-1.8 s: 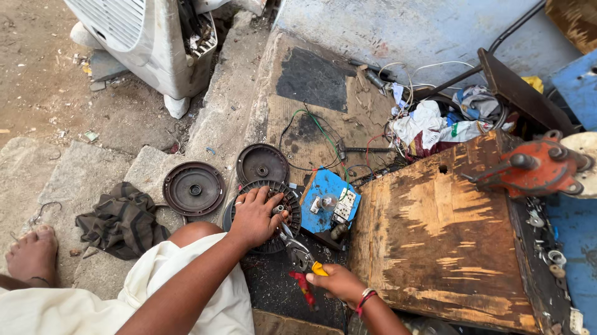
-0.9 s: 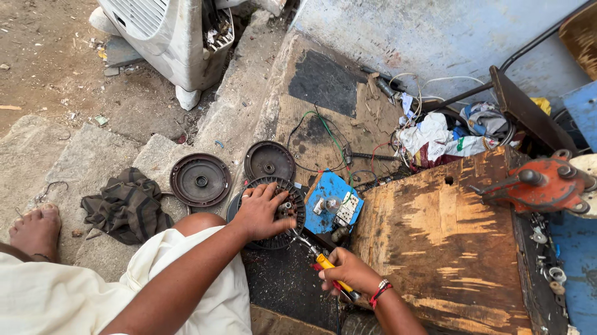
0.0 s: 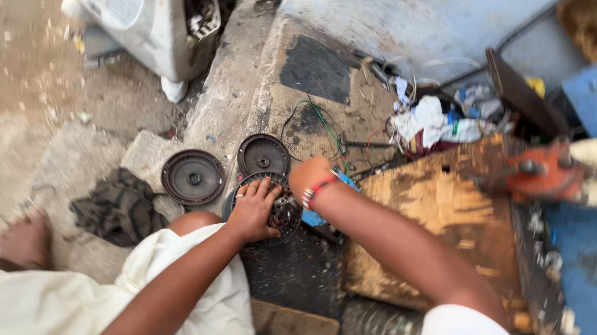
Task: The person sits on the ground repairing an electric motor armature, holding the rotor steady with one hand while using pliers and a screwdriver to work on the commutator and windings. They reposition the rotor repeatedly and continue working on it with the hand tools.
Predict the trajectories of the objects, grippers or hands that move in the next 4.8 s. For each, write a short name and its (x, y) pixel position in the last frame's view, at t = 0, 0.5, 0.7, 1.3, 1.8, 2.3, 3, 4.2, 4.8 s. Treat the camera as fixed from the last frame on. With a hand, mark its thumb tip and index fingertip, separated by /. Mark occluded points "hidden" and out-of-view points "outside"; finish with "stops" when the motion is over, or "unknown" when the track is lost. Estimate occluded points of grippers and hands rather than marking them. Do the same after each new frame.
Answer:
pliers with red and yellow handles: (320, 238) (323, 231) (312, 244) (310, 244) (299, 246) (307, 242) (309, 233) (308, 237) (308, 227)
right hand: (301, 190)/(305, 183) (322, 241)/(340, 229) (309, 258)/(329, 260) (308, 257)/(324, 261) (296, 259)/(306, 263) (303, 257)/(317, 258) (311, 246)/(323, 247) (304, 250)/(315, 251) (314, 240)/(324, 233)

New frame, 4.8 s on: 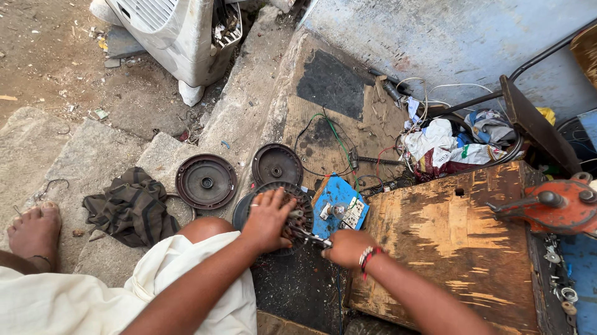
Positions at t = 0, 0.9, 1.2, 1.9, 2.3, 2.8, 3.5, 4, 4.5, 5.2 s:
pliers with red and yellow handles: (319, 241) (323, 247) (317, 262) (310, 264) (310, 262) (307, 258) (324, 240) (318, 213) (329, 271) (304, 277)
left hand: (287, 246)/(293, 197) (289, 247)/(294, 198) (288, 247)/(294, 197) (286, 247)/(293, 197) (285, 247)/(292, 198) (282, 241)/(287, 193) (283, 246)/(292, 198) (282, 247)/(293, 199) (280, 247)/(294, 199) (291, 216)/(286, 193)
right hand: (325, 254)/(334, 248) (320, 265)/(331, 261) (317, 287)/(326, 274) (310, 281)/(318, 288) (312, 276)/(322, 284) (306, 273)/(311, 277) (333, 255)/(351, 251) (332, 224)/(342, 205) (330, 289)/(332, 285) (304, 305)/(304, 290)

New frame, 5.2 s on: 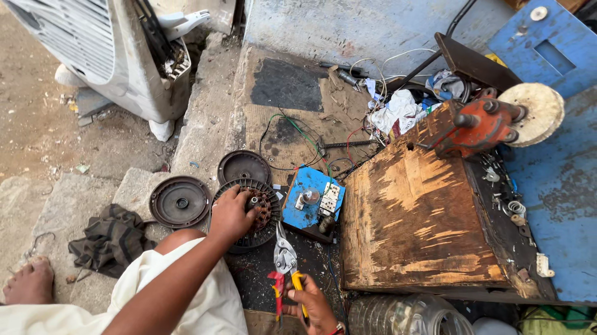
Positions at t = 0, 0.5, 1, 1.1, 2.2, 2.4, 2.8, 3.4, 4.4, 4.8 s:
pliers with red and yellow handles: (287, 266) (280, 272) (285, 260) (286, 260) (285, 262) (289, 255) (284, 258) (277, 264) (272, 274) (272, 271)
left hand: (258, 210)/(249, 190) (257, 211)/(261, 189) (246, 219)/(244, 192) stops
right hand: (291, 292)/(291, 278) (288, 300)/(291, 287) (294, 281)/(298, 275) (296, 282)/(300, 276) (296, 283)/(297, 273) (304, 273)/(305, 264) (295, 279)/(296, 270) (288, 287)/(290, 279) (278, 297)/(281, 290) (278, 293)/(281, 286)

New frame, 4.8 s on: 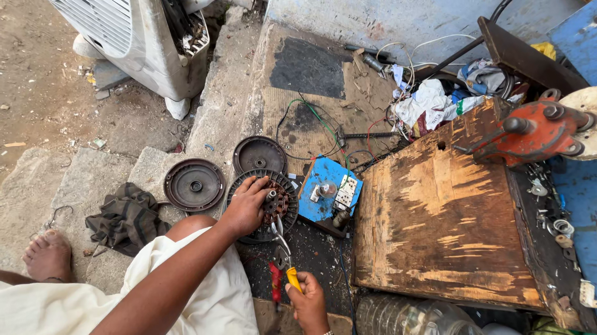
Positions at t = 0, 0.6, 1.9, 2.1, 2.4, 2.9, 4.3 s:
pliers with red and yellow handles: (285, 262) (295, 252) (292, 252) (287, 255) (291, 256) (292, 245) (292, 240)
left hand: (259, 209)/(270, 188) (259, 209)/(268, 188) (260, 204)/(269, 187) (261, 203)/(270, 185) (261, 204)/(271, 185) (264, 208)/(271, 186) (252, 202)/(243, 174)
right hand: (290, 284)/(293, 277) (297, 273)/(303, 268) (300, 268)/(297, 269) (295, 269)/(296, 273) (291, 267)/(296, 274) (291, 263)/(305, 266) (289, 256)/(300, 247)

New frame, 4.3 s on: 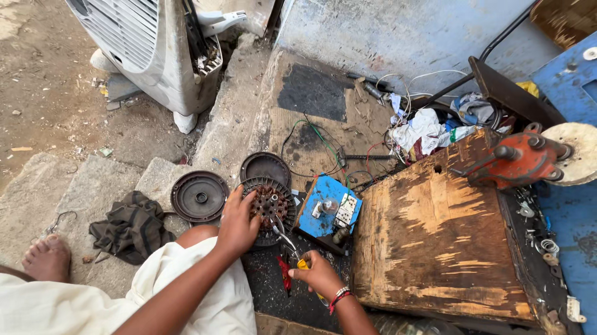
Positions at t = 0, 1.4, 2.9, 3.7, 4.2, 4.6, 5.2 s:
round motor armature with copper windings: (262, 211) (278, 235) (281, 239) (284, 241) (283, 237) (279, 238) (272, 240)
pliers with red and yellow handles: (294, 255) (310, 288) (316, 287) (334, 262) (332, 271) (318, 289) (300, 293)
left hand: (257, 216)/(251, 188) (300, 289)/(292, 291) (287, 268)/(296, 211) (296, 268)/(294, 219) (295, 267)/(295, 217) (300, 236)/(293, 220) (292, 236)/(290, 222)
right hand: (290, 271)/(300, 263) (308, 303)/(312, 307) (315, 312)/(325, 310) (346, 282)/(359, 275) (337, 297)/(349, 288) (318, 309)/(326, 303) (301, 302)/(309, 291)

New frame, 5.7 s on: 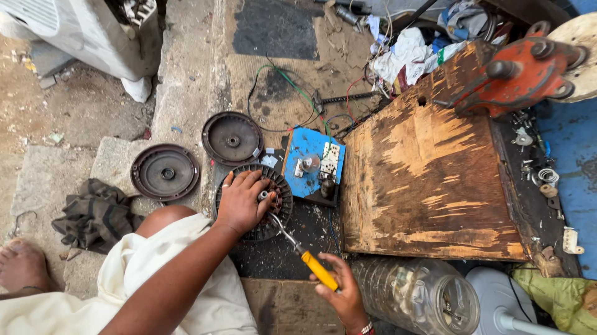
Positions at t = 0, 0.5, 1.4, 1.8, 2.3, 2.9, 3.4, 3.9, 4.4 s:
pliers with red and yellow handles: (301, 251) (297, 235) (282, 176) (278, 172) (318, 224) (304, 253) (295, 257) (293, 257) (302, 248)
left hand: (272, 195)/(266, 182) (269, 199)/(265, 182) (276, 216)/(265, 185) (275, 211)/(263, 184) (274, 205)/(265, 180) (272, 199)/(266, 180) stops
right hand: (315, 285)/(323, 257) (310, 248)/(314, 237) (285, 135)/(285, 151) (276, 124)/(278, 138) (356, 219)/(344, 221) (323, 279)/(323, 272) (302, 285)/(305, 284) (299, 282)/(304, 281) (316, 273)/(325, 270)

